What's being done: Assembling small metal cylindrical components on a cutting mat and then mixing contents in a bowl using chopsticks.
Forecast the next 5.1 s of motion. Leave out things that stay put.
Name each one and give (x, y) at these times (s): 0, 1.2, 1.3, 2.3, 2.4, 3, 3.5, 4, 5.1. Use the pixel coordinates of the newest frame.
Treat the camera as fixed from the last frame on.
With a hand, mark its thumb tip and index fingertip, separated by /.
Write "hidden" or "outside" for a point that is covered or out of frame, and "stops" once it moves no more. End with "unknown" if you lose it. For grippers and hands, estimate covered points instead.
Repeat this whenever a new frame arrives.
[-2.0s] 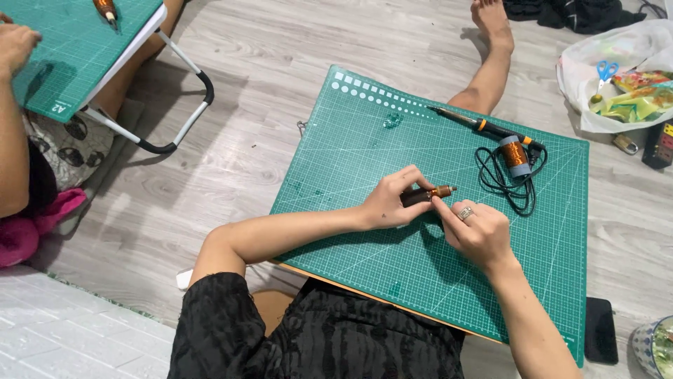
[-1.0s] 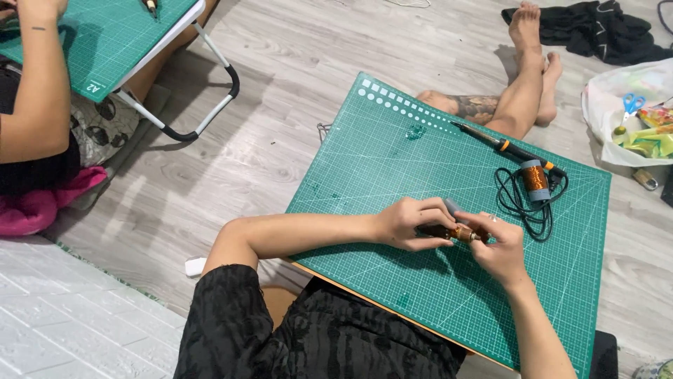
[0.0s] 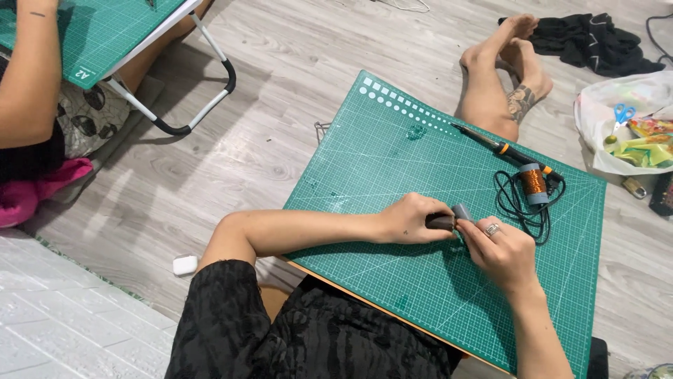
dark-handled tool wound with copper wire: (442, 222) (455, 231) (454, 233) (451, 197) (452, 197) (453, 237) (453, 207) (453, 203) (452, 201)
left hand: (451, 233)/(451, 216) (455, 244)/(457, 224) (453, 245)/(456, 224) (453, 209)/(449, 194) (453, 207)/(450, 195) (451, 250)/(455, 226) (455, 220)/(451, 205) (457, 214)/(454, 202) (455, 213)/(450, 199)

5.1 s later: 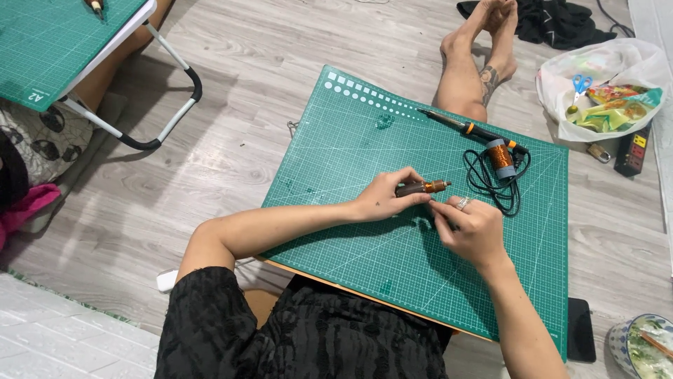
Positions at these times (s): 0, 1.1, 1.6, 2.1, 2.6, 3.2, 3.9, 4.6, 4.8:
dark-handled tool wound with copper wire: (423, 187) (424, 193) (429, 216) (427, 219) (421, 202) (424, 192) (422, 194) stops
left hand: (426, 199)/(422, 186) (426, 209)/(422, 186) (428, 228)/(428, 206) (425, 232)/(429, 211) (426, 212)/(431, 197) (424, 197)/(428, 190) (425, 204)/(423, 199) (423, 209)/(420, 206) (424, 208)/(420, 205)

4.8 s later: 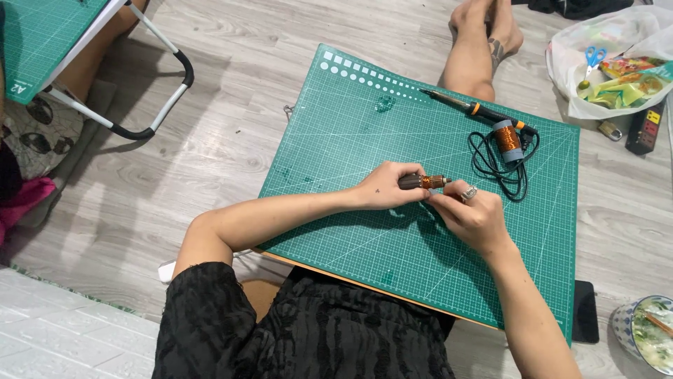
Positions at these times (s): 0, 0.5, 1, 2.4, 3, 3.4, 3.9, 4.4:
dark-handled tool wound with copper wire: (424, 182) (424, 181) (426, 209) (424, 176) (423, 172) (426, 177) (433, 206) (431, 207)
left hand: (427, 193)/(423, 190) (428, 193)/(426, 185) (423, 218)/(428, 201) (430, 188)/(428, 168) (429, 183)/(426, 167) (432, 186)/(432, 169) (433, 218)/(436, 197) (431, 217)/(437, 194)
right hand: (434, 194)/(435, 199) (441, 187)/(442, 193) (443, 188)/(442, 190) (450, 189)/(437, 182) (449, 189)/(434, 181) (449, 191)/(440, 185) (451, 183)/(448, 183) (450, 190)/(449, 194)

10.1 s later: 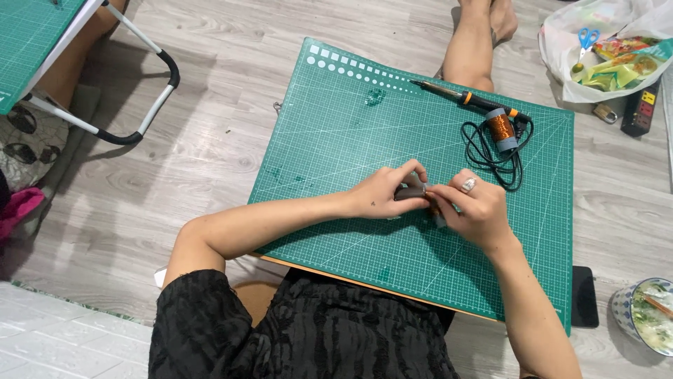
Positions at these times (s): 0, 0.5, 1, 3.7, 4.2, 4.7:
dark-handled tool wound with copper wire: (414, 193) (421, 182) (419, 177) (422, 172) stops
left hand: (423, 205)/(424, 182) (423, 186)/(424, 177) (422, 182)/(424, 176) stops

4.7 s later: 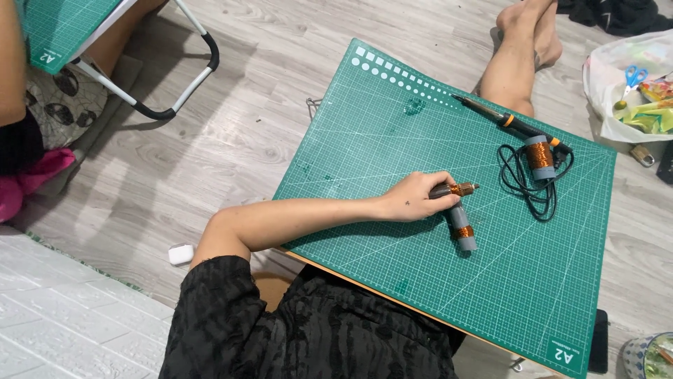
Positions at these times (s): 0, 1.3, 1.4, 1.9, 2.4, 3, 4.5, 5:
dark-handled tool wound with copper wire: (452, 189) (453, 180) (453, 179) (451, 179) (454, 183) (454, 184) (445, 235) (436, 246)
left hand: (455, 199)/(453, 195) (456, 188)/(455, 187) (456, 187)/(455, 187) (457, 187)/(454, 188) (458, 192)/(456, 192) (456, 193)/(457, 193) (442, 238)/(452, 227) (432, 251)/(449, 236)
right hand: outside/(635, 372) (490, 205)/(500, 197) (487, 205)/(499, 196) (470, 203)/(461, 198) (476, 207)/(459, 203) (472, 207)/(456, 207) (463, 206)/(464, 203) (577, 280)/(570, 265)

